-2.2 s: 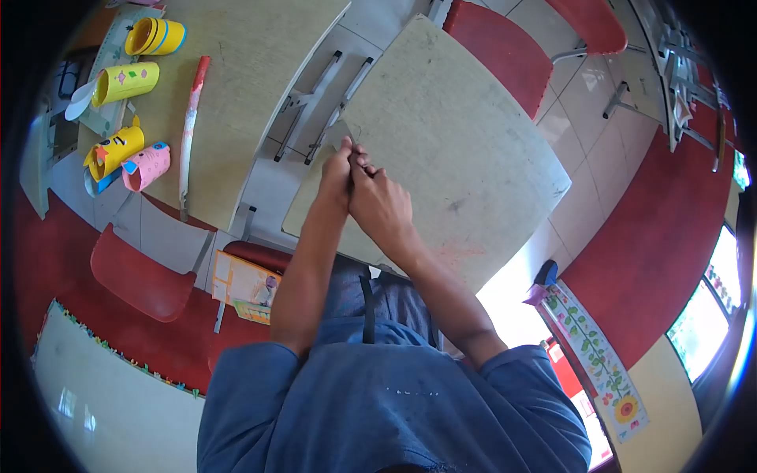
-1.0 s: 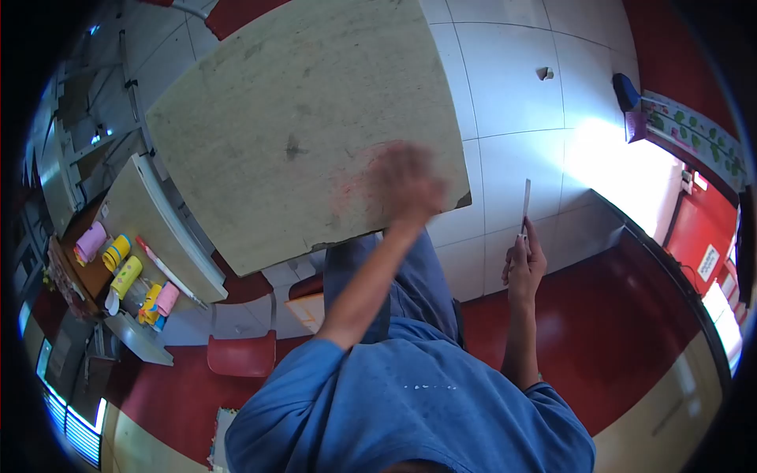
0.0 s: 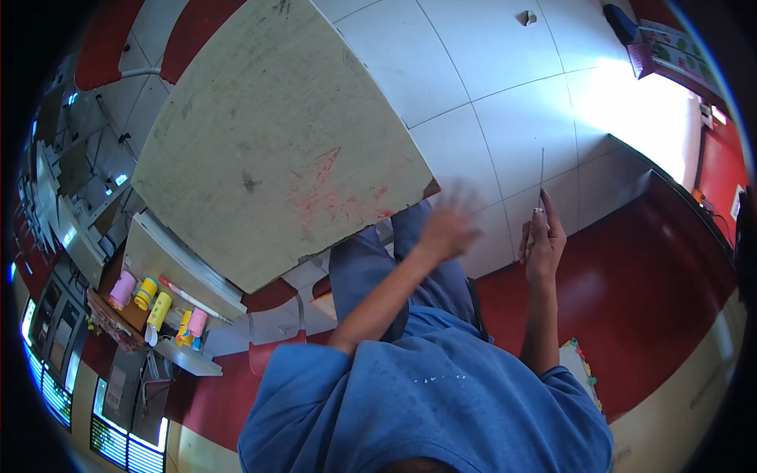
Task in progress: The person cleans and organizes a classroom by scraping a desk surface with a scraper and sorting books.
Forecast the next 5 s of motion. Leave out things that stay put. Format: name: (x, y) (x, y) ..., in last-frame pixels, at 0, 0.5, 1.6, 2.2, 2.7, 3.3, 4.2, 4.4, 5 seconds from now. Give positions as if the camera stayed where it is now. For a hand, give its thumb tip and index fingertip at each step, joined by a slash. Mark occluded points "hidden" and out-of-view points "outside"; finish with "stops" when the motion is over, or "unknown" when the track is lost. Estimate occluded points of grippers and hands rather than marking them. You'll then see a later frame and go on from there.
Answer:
metal scraper with wooden handle: (542, 189) (333, 158) (231, 98) (174, 155) (153, 213) (136, 208) (177, 243) (177, 244) (181, 258)
left hand: (479, 236)/(479, 205) (181, 191)/(163, 193) (173, 191)/(156, 192) (171, 194)/(157, 194) (198, 237)/(190, 228) (198, 234)/(190, 227) (229, 277)/(235, 278) stops
right hand: (539, 213)/(540, 192) (353, 189)/(345, 168) (228, 112)/(248, 107) (183, 172)/(178, 156) (163, 226)/(156, 214) (147, 217)/(139, 208) (191, 257)/(188, 244) (190, 253)/(183, 243) (191, 263)/(182, 255)

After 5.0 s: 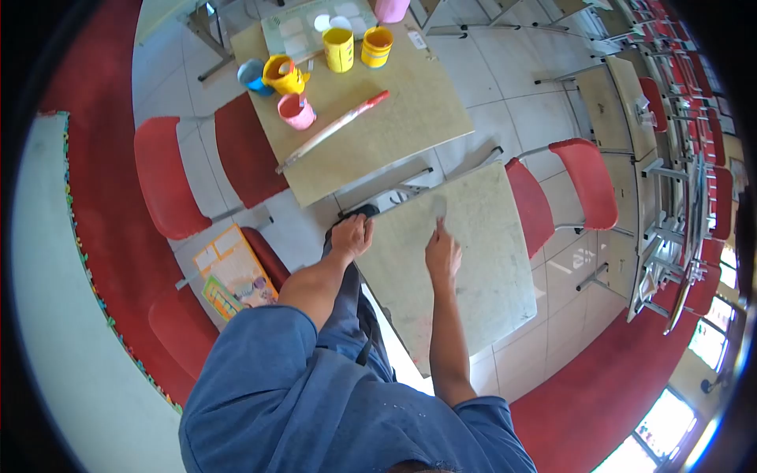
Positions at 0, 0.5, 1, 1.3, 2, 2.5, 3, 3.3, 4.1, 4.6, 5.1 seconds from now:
metal scraper with wooden handle: (440, 213) (460, 209) (481, 205) (491, 198) (499, 259) (442, 412) (396, 423) (391, 427) (401, 426) (457, 344) (450, 285)
left hand: (371, 221)/(362, 224) (371, 221)/(364, 225) (371, 221)/(363, 224) (372, 218)/(364, 221) (372, 223)/(365, 219) (498, 221)/(501, 196) (447, 306)/(460, 288) (428, 388)/(446, 380) (490, 313)/(500, 295) (409, 296)/(407, 288) (246, 128)/(232, 114)
right hand: (435, 230)/(440, 214) (455, 224)/(458, 214) (473, 217)/(476, 212) (487, 204)/(488, 201) (480, 270)/(483, 260) (431, 420)/(434, 416) (387, 425)/(391, 421) (381, 429)/(383, 424) (394, 430)/(393, 424) (440, 350)/(447, 345) (430, 292)/(451, 297)

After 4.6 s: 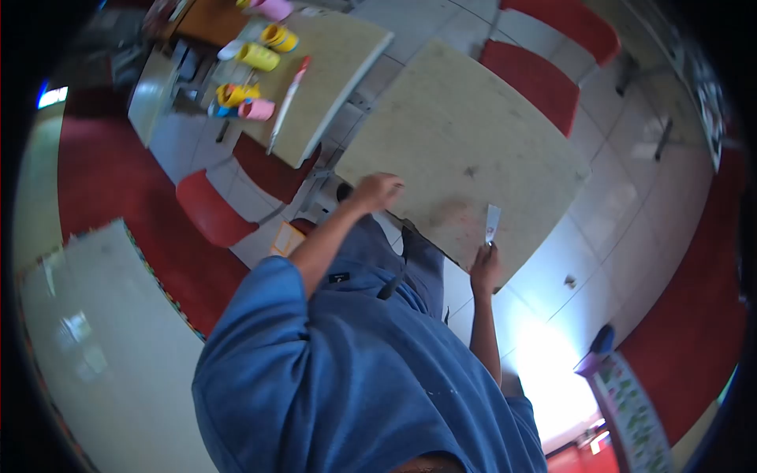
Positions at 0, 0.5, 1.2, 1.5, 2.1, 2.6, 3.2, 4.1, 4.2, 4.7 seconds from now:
metal scraper with wooden handle: (491, 229) (455, 170) (450, 181) stops
blue patterned cup: (221, 110) (221, 110) (220, 109) (201, 119) (202, 118) (204, 103) (242, 115) (247, 112) (250, 110) (238, 119)
pink cup with paper ears: (255, 109) (255, 109) (251, 107) (203, 102) (187, 103) (187, 114) (248, 90) (236, 84) (236, 84) (220, 90)
left hand: (402, 191)/(400, 186) (231, 140)/(220, 138) (226, 111)/(212, 102) (203, 123)/(190, 112) (204, 123)/(194, 105) (202, 114)/(198, 95) (247, 117)/(232, 110) (221, 116)/(212, 104) (219, 104)/(215, 94) (223, 90)/(224, 83)
right hand: (483, 248)/(492, 241) (433, 184)/(459, 180) (238, 122)/(253, 92) (192, 112)/(209, 86) (189, 114)/(190, 79) (193, 125)/(201, 75) (257, 101)/(261, 93) (252, 100)/(257, 99) (254, 98)/(259, 96) (238, 102)/(241, 100)

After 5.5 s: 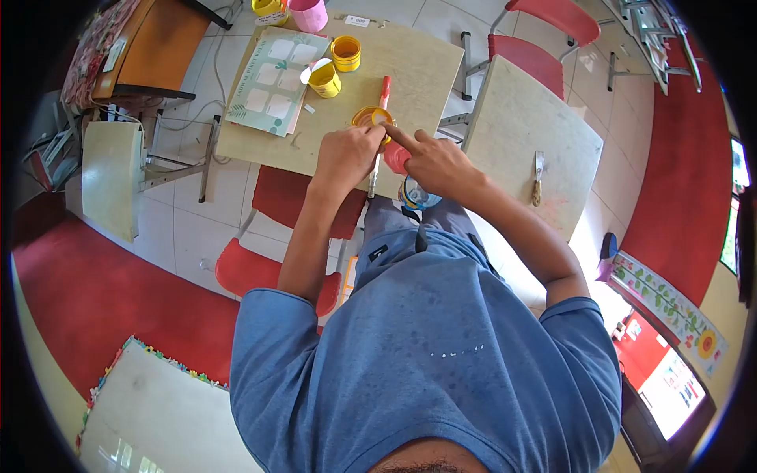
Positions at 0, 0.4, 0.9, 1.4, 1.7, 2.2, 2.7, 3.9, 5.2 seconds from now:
blue patterned cup: (418, 193) (409, 154) (408, 172) (418, 188) (413, 183) (409, 170) (435, 183) (543, 284) (620, 326)
pink cup with paper ears: (397, 156) (408, 116) (396, 135) (405, 151) (412, 140) (412, 132) (444, 148) (567, 281) (626, 330)
yellow animal-face cup: (373, 123) (370, 130) (362, 119) (380, 113) (380, 114) (390, 111) (365, 131) (495, 177) (639, 292)
lime-yellow cup with white ears: (324, 80) (324, 80) (324, 80) (324, 80) (324, 80) (324, 80) (324, 80) (559, 125) (643, 297)
left hand: (379, 143)/(376, 135) (378, 145)/(395, 120) (376, 137)/(371, 115) (393, 136)/(397, 127) (394, 138)/(402, 124) (390, 128)/(397, 118) (368, 117)/(363, 104) (569, 163)/(560, 148) (646, 303)/(646, 301)
right hand: (420, 169)/(416, 165) (416, 131)/(416, 127) (406, 147)/(394, 137) (428, 166)/(420, 161) (421, 165)/(416, 160) (418, 150)/(413, 142) (451, 167)/(443, 162) (553, 285)/(554, 278) (620, 330)/(621, 329)

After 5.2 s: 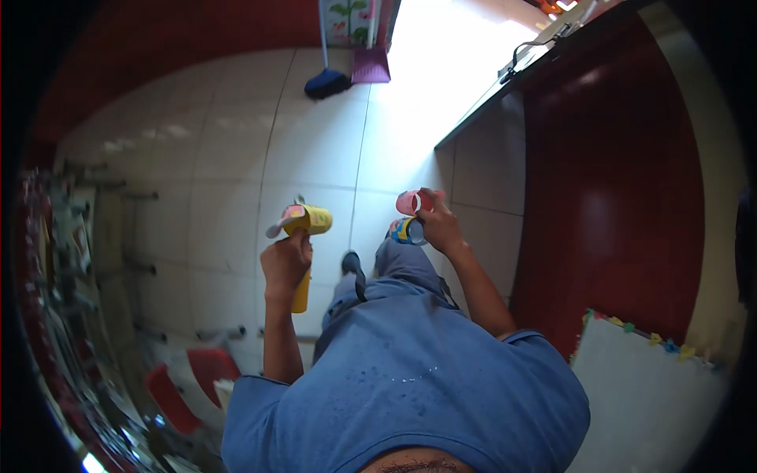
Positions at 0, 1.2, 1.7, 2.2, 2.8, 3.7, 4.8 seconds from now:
blue patterned cup: (408, 232) (489, 8) outside outside outside outside outside
pink cup with paper ears: (415, 202) outside outside outside outside outside outside
yellow animal-face cup: (300, 287) outside outside outside outside outside outside
lime-yellow cup with white ears: (307, 220) outside outside outside outside outside outside
left hand: (307, 239)/(302, 238) outside outside outside outside outside outside
right hand: (419, 220)/(417, 209) (504, 2)/(503, 2) outside outside outside outside outside

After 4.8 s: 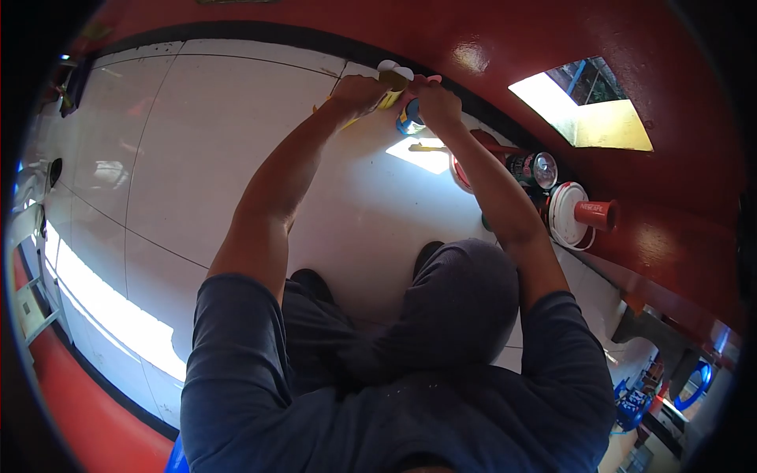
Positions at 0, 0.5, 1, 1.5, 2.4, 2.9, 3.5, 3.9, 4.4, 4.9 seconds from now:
yellow animal-face cup: (337, 116) (341, 116) (352, 77) (368, 79) hidden hidden hidden hidden hidden hidden
left hand: (381, 98)/(381, 91) (374, 100)/(365, 79) (349, 83)/(356, 66) (358, 86)/(365, 66) outside outside outside outside outside outside
right hand: (423, 99)/(419, 92) (405, 103)/(407, 97) (408, 125)/(413, 120) (399, 137)/(402, 130) unknown

